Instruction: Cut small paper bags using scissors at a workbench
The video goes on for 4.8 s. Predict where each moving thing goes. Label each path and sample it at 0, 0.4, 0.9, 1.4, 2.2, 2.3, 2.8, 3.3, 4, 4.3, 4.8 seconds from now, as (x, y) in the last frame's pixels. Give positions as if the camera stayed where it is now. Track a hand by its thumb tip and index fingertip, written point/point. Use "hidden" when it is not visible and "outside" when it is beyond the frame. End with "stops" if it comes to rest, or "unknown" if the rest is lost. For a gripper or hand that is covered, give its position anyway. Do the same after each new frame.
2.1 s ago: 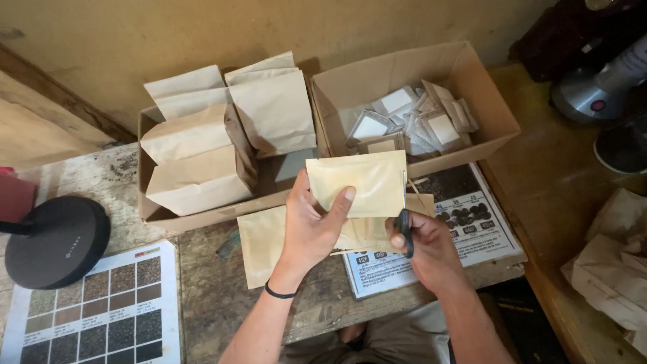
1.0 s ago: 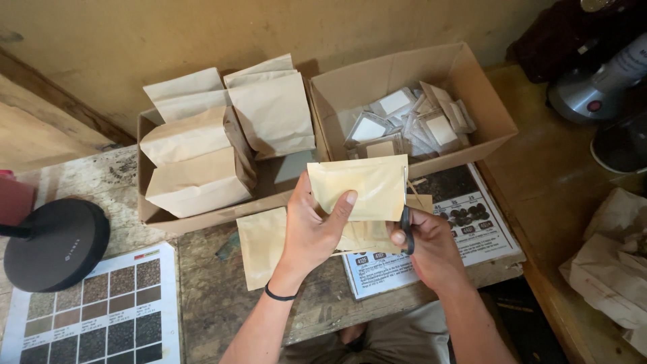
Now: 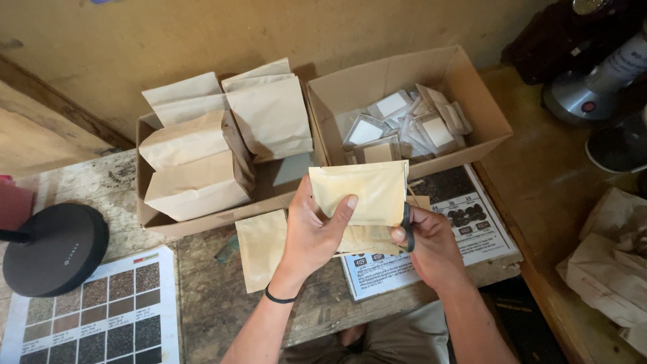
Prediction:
black and green scissors: (407, 212) (408, 210) (411, 210) (426, 207) (360, 238) stops
small tan paper pouch: (360, 193) (361, 195) (363, 197) (354, 188) (338, 175) (340, 179) (355, 190) (339, 183) stops
left hand: (352, 193)/(340, 175) (353, 195)/(341, 176) (358, 197)/(346, 176) (348, 191)/(334, 170) (314, 178)/(318, 162) (317, 179)/(322, 166) (336, 186)/(341, 176) (329, 179)/(327, 177) (323, 175)/(327, 176) (323, 183)/(330, 172) (324, 185)/(333, 174)
right hand: (379, 225)/(392, 233) (379, 224)/(388, 229) (382, 227)/(386, 233) (407, 225)/(405, 228) (377, 249)/(383, 248) (377, 248)/(381, 249) (390, 215)/(390, 200) (371, 207)/(377, 199) (361, 201)/(366, 187) (366, 205)/(387, 167) (362, 205)/(394, 172)

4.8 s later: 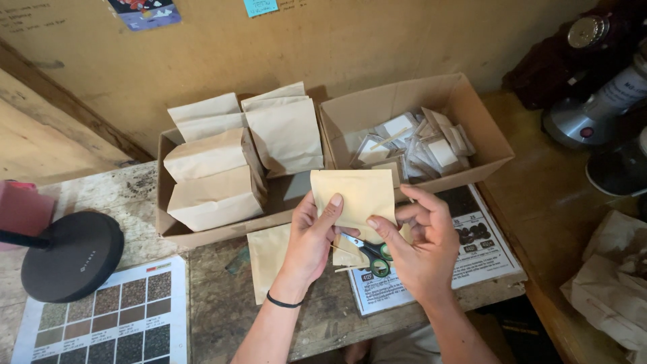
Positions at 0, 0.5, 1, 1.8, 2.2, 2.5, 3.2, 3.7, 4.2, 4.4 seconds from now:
black and green scissors: (371, 251) (371, 251) (371, 251) (371, 251) (371, 251) (371, 251) (371, 251) (372, 250) (399, 242) (391, 243)
small tan paper pouch: (353, 198) (356, 200) (365, 205) (385, 234) (385, 232) (388, 214) (352, 189) (342, 183) (331, 181) (334, 184)
left hand: (338, 200)/(345, 190) (340, 200)/(348, 190) (348, 204)/(357, 193) (390, 245)/(364, 190) (403, 251)/(364, 190) (386, 231)/(343, 178) (331, 192)/(333, 193) (320, 188)/(322, 186) (330, 193)/(308, 187) (334, 197)/(311, 188)
right hand: (373, 220)/(404, 190) (374, 222)/(398, 195) (383, 221)/(394, 204) (377, 239)/(382, 228) (386, 243)/(385, 231) (414, 226)/(422, 217) (375, 259)/(382, 253) (389, 263)/(391, 253) (381, 270)/(386, 257) (375, 271)/(376, 255)

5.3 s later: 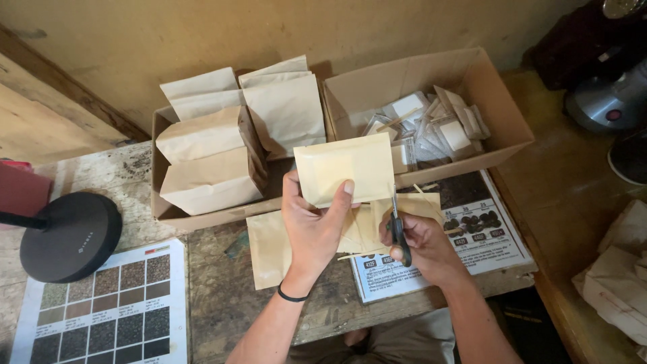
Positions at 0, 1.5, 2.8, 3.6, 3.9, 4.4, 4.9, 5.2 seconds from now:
left hand: (348, 185)/(320, 173) (349, 183)/(323, 172) (351, 184)/(330, 173) stops
right hand: (384, 252)/(383, 239) (383, 249)/(392, 248) stops

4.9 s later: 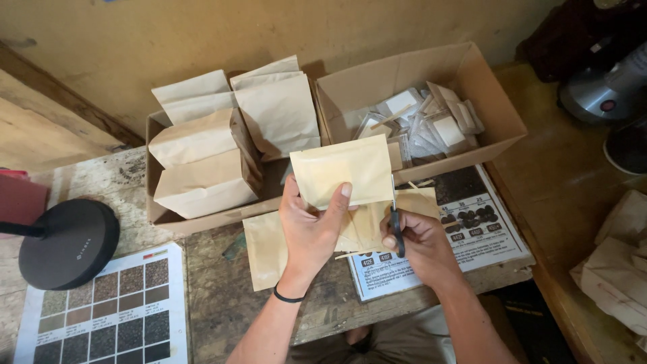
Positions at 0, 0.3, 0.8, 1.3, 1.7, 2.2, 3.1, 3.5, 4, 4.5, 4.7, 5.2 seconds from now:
black and green scissors: (395, 218) (397, 219) (398, 216) (408, 214) (444, 228) (466, 239) (359, 263) (352, 257) (363, 270) stops
small tan paper pouch: (343, 173) (345, 174) (346, 174) (342, 170) (350, 184) (360, 188) (323, 156) (339, 159) (388, 177) (392, 204) (392, 208) (375, 220)
left hand: (342, 184)/(322, 174) (345, 184)/(324, 175) (350, 185)/(329, 176) (344, 180)/(324, 171) (333, 181)/(344, 171) (339, 190)/(349, 171) (304, 178)/(304, 153) (322, 181)/(322, 157) (360, 199)/(333, 163) (354, 203)/(373, 188) (377, 219)/(376, 187) (387, 240)/(358, 189)
right hand: (378, 240)/(391, 245) (379, 240)/(392, 244) (379, 239)/(392, 244) (388, 232)/(394, 237) (403, 245)/(413, 213) (428, 265)/(416, 219) (376, 271)/(383, 262) (367, 269)/(376, 269) (418, 201)/(417, 200) (414, 213)/(418, 223) (413, 210)/(417, 218) (400, 254)/(404, 216)

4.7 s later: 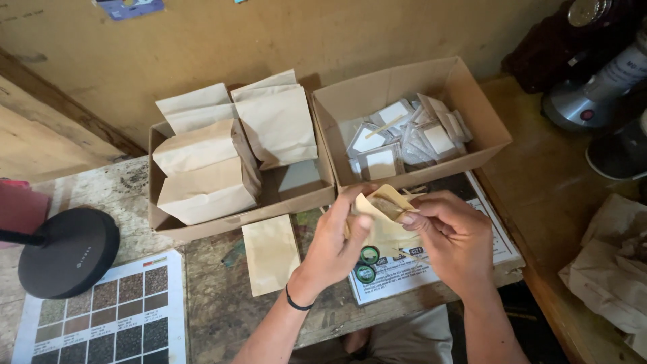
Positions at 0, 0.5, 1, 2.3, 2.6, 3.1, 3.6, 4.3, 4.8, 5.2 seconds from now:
small tan paper pouch: (384, 209) (364, 223) (385, 215) (384, 212) (354, 197) (359, 207) (339, 198) (342, 238) (226, 283) (206, 290)
clear sachet with white insert: hidden hidden hidden hidden (397, 208) (406, 214) (453, 146) stops
left hand: (370, 219)/(369, 189) (381, 241)/(353, 193) (393, 246)/(334, 163) (345, 195)/(353, 219) (308, 182)/(326, 199) (309, 185)/(324, 207) (294, 180)/(311, 199) (330, 204)/(324, 201) (241, 243)/(236, 255) (241, 244)/(231, 256)
right hand: (404, 211)/(408, 217) (392, 251)/(396, 215) (417, 227)/(418, 212) (394, 220)/(389, 206) (411, 213)/(405, 206) (391, 216)/(395, 205) (400, 195)/(390, 175) (369, 211)/(372, 217) (283, 265)/(285, 254) (273, 269)/(269, 252)

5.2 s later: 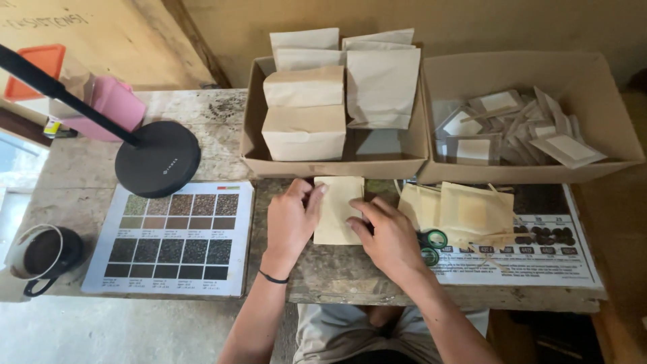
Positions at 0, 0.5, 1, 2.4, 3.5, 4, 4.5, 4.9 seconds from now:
black and green scissors: (429, 246) (429, 246) (429, 246) (429, 246) (428, 236) (442, 229) (484, 203) (471, 216)
small tan paper pouch: (339, 210) (378, 201) (424, 186) stops
small tan paper pouch: (477, 213) (477, 213) (504, 207) (481, 189) (452, 156) (444, 147) (454, 141) (446, 138)
left hand: (324, 190)/(311, 199) (352, 210)/(347, 185) (410, 204)/(410, 179) (473, 186)/(462, 187) (435, 158)/(436, 157) (422, 144)/(419, 150) (439, 153)/(430, 149) (430, 154)/(426, 152)
right hand: (350, 221)/(350, 204) (360, 224)/(362, 201) (471, 222)/(488, 191) (510, 180)/(497, 191) (446, 243)/(454, 239) (464, 245)/(469, 243) (469, 221)/(473, 213) (468, 240)/(460, 225)

